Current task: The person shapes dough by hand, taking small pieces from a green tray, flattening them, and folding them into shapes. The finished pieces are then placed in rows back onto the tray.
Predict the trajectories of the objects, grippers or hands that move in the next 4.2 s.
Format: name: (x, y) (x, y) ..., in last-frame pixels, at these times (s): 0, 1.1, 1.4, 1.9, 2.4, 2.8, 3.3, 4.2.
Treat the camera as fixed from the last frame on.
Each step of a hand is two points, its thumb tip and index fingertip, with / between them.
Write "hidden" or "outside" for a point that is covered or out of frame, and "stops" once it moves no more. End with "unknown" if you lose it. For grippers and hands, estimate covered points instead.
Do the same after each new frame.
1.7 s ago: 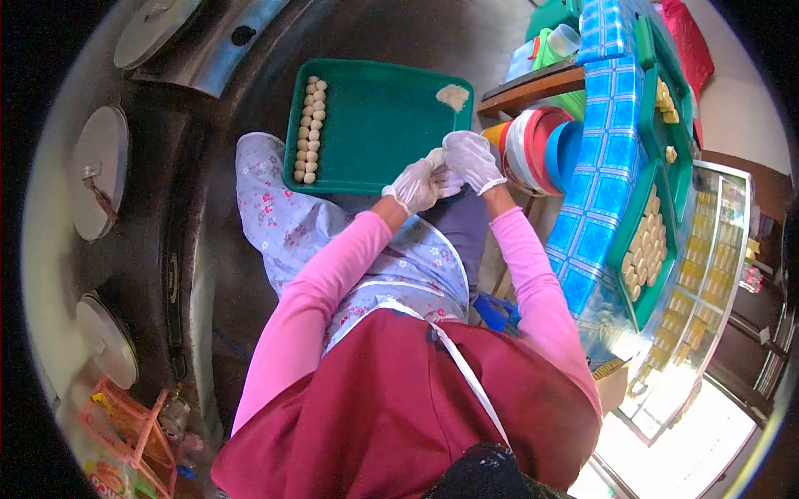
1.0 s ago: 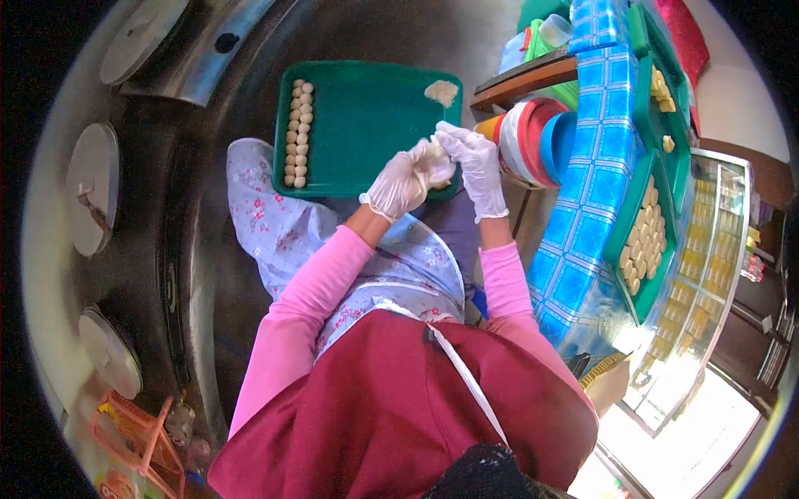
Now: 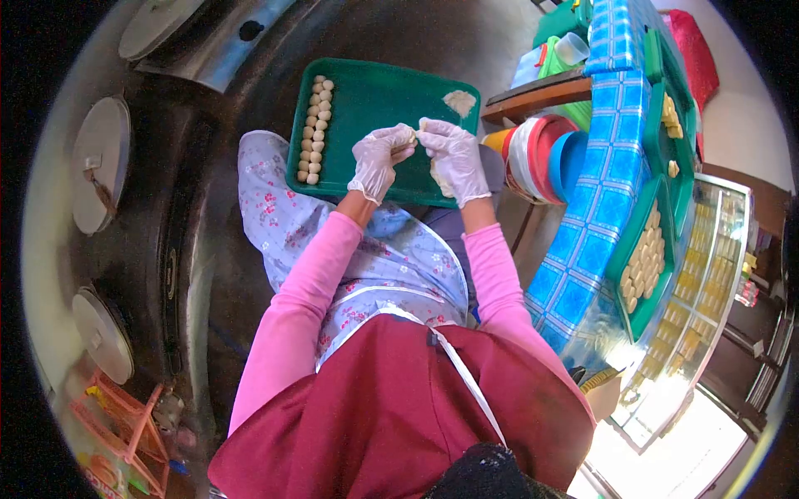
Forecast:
small dough ball: (416, 135) (442, 167) (442, 157) (435, 145) (426, 151) (424, 148) (417, 150) (443, 156)
left hand: (404, 131)/(403, 127) (446, 181)/(440, 178) (440, 161)/(443, 154) (436, 153)/(432, 134) (424, 155)/(426, 146) (418, 146)/(417, 140) (411, 144)/(412, 141) (433, 152)/(439, 146)
right hand: (425, 131)/(424, 125) (472, 195)/(466, 191) (518, 159)/(508, 147) (442, 149)/(445, 139) (435, 158)/(437, 151) (440, 151)/(439, 142) (457, 150)/(451, 148) (462, 160)/(458, 157)

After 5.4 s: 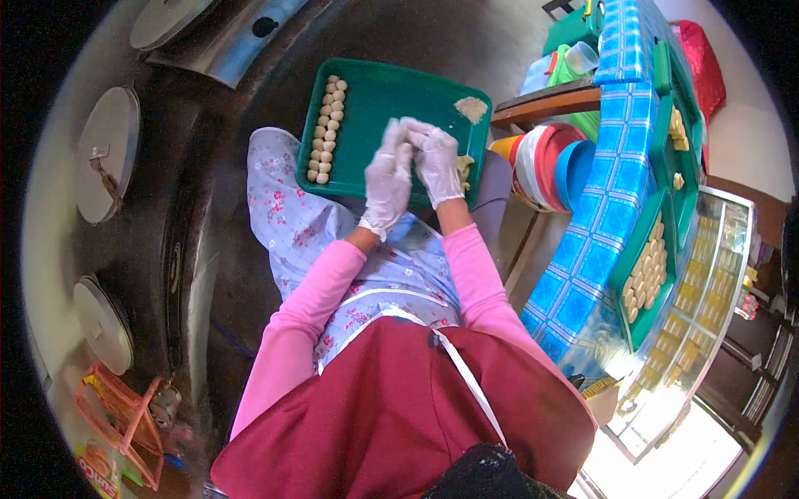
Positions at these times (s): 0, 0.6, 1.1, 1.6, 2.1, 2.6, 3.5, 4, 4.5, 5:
large pale dough lump: (464, 171) (464, 171) (456, 179) (468, 183) (467, 180) (474, 191) stops
small dough ball: (407, 135) (375, 102) (349, 77) stops
small dough ball: hidden hidden hidden hidden hidden hidden (431, 135) (441, 143) (437, 148) (433, 153)
left hand: (406, 146)/(399, 127) (279, 144)/(285, 131) (447, 172)/(455, 178) (450, 162)/(465, 167) (464, 186)/(472, 183) (448, 157)/(453, 152) (419, 135)/(420, 131) (431, 139)/(433, 135) (427, 144)/(430, 137) (432, 147)/(428, 137)
right hand: (410, 130)/(407, 121) (348, 76)/(347, 77) (469, 164)/(469, 164) (463, 163)/(471, 159) (467, 190)/(466, 194) (472, 170)/(463, 160) (438, 139)/(436, 131) (442, 149)/(444, 142) (443, 155)/(445, 145) (446, 149)/(447, 143)

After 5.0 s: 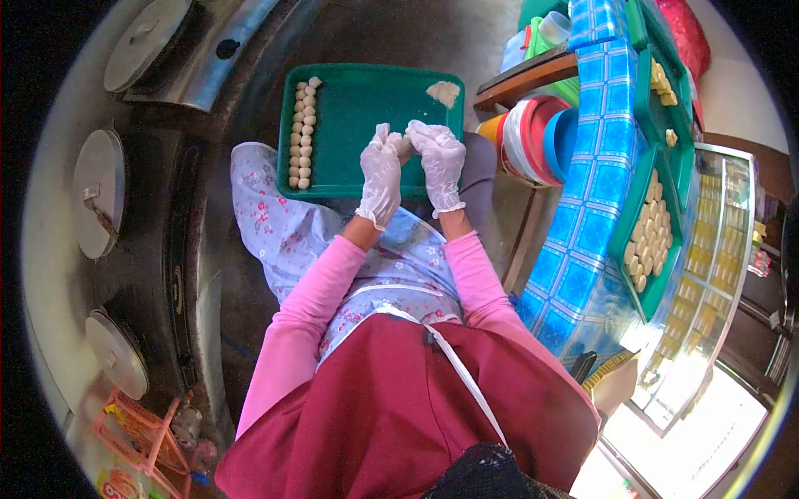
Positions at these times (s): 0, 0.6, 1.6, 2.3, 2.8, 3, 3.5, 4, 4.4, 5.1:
small dough ball: (404, 142) (400, 150) (423, 148) (416, 146) (414, 151) (415, 152) (380, 145) (315, 181) stops
left hand: (401, 136)/(398, 126) (399, 145)/(395, 141) (418, 148)/(421, 139) (411, 150)/(410, 133) (405, 149)/(413, 143) (412, 160)/(420, 154) (376, 161)/(383, 142) (209, 176)/(207, 165) (265, 159)/(267, 144) (438, 160)/(450, 158)
right hand: (417, 135)/(416, 129) (442, 150)/(444, 150) (433, 149)/(430, 147) (421, 154)/(420, 145) (419, 157)/(417, 150) (424, 152)/(422, 144) (384, 143)/(379, 136) (314, 176)/(315, 175) (416, 136)/(415, 135) (445, 163)/(448, 160)

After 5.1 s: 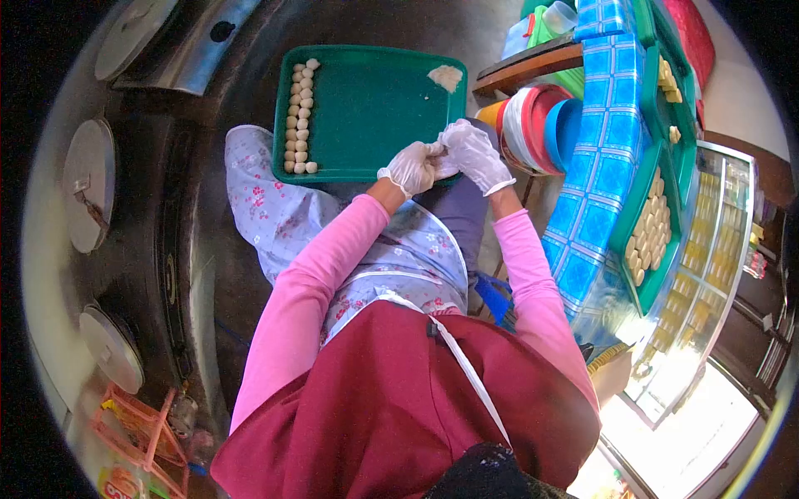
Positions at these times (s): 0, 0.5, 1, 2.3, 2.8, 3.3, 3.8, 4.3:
small dough ball: hidden hidden (398, 151) (404, 113) (417, 135) (431, 144) (418, 131) (406, 130)
left hand: (439, 146)/(450, 144) (444, 152)/(445, 149) (388, 142)/(394, 141) (396, 115)/(397, 106) (412, 129)/(414, 125) (438, 147)/(438, 142) (413, 133)/(416, 125) (397, 125)/(403, 119)
right hand: (446, 148)/(449, 145) (462, 111)/(455, 111) (427, 111)/(430, 114) (408, 124)/(409, 114) (442, 163)/(444, 164) (471, 149)/(470, 145) (426, 135)/(426, 130) (417, 137)/(416, 128)

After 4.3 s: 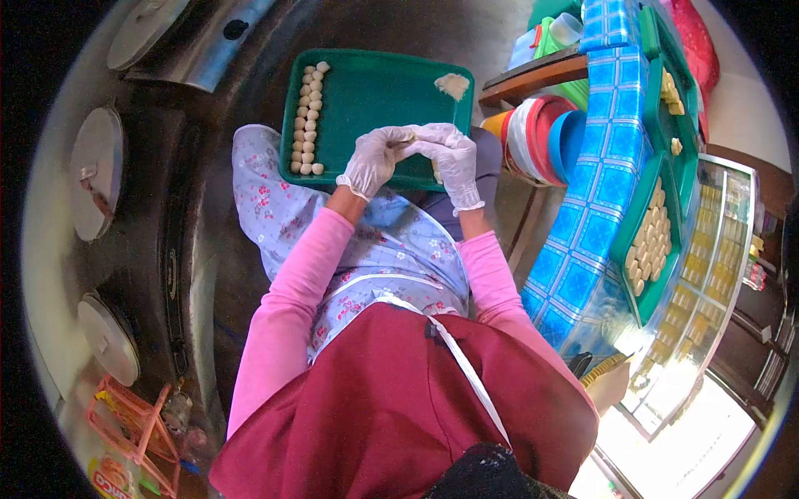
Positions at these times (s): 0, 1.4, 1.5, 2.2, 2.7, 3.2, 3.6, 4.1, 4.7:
large pale dough lump: (437, 170) (437, 170) (437, 170) (435, 163) (432, 150) (431, 143) (431, 153) stops
small dough ball: (413, 136) (374, 134) (351, 141) (319, 158) stops
left hand: (404, 131)/(410, 125) (368, 148)/(346, 118) (322, 133)/(306, 113) (391, 146)/(401, 151) (429, 140)/(444, 145) (430, 141)/(434, 139) (404, 128)/(412, 122) (380, 121)/(380, 111) (392, 125)/(394, 119)
right hand: (423, 143)/(423, 134) (381, 133)/(375, 126) (355, 139)/(350, 134) (431, 140)/(435, 136) (441, 139)/(438, 133) (437, 150)/(435, 150) (428, 137)/(422, 128) (439, 87)/(440, 87) (404, 134)/(401, 124)

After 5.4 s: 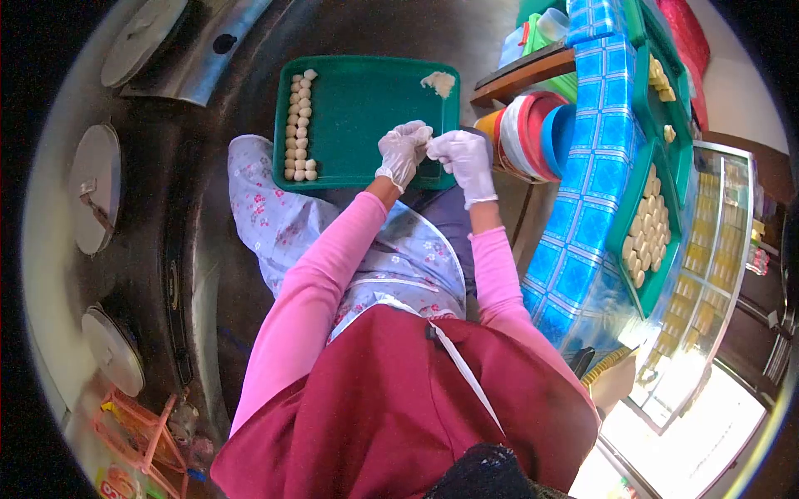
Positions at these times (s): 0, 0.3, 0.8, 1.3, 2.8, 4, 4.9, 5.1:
small dough ball: (423, 137) (422, 134) (414, 134) (410, 134) (415, 136) (392, 134) (325, 152) (310, 157)
left hand: (426, 128)/(425, 125) (420, 135)/(421, 123) (410, 137)/(418, 127) (407, 137)/(407, 134) (409, 139)/(412, 131) (391, 143)/(392, 128) (316, 150)/(318, 137) (408, 154)/(420, 156)
right hand: (437, 149)/(435, 147) (431, 136)/(429, 129) (419, 142)/(423, 142) (415, 144)/(415, 138) (423, 141)/(423, 137) (400, 136)/(398, 132) (400, 115)/(392, 108) (424, 137)/(412, 129)

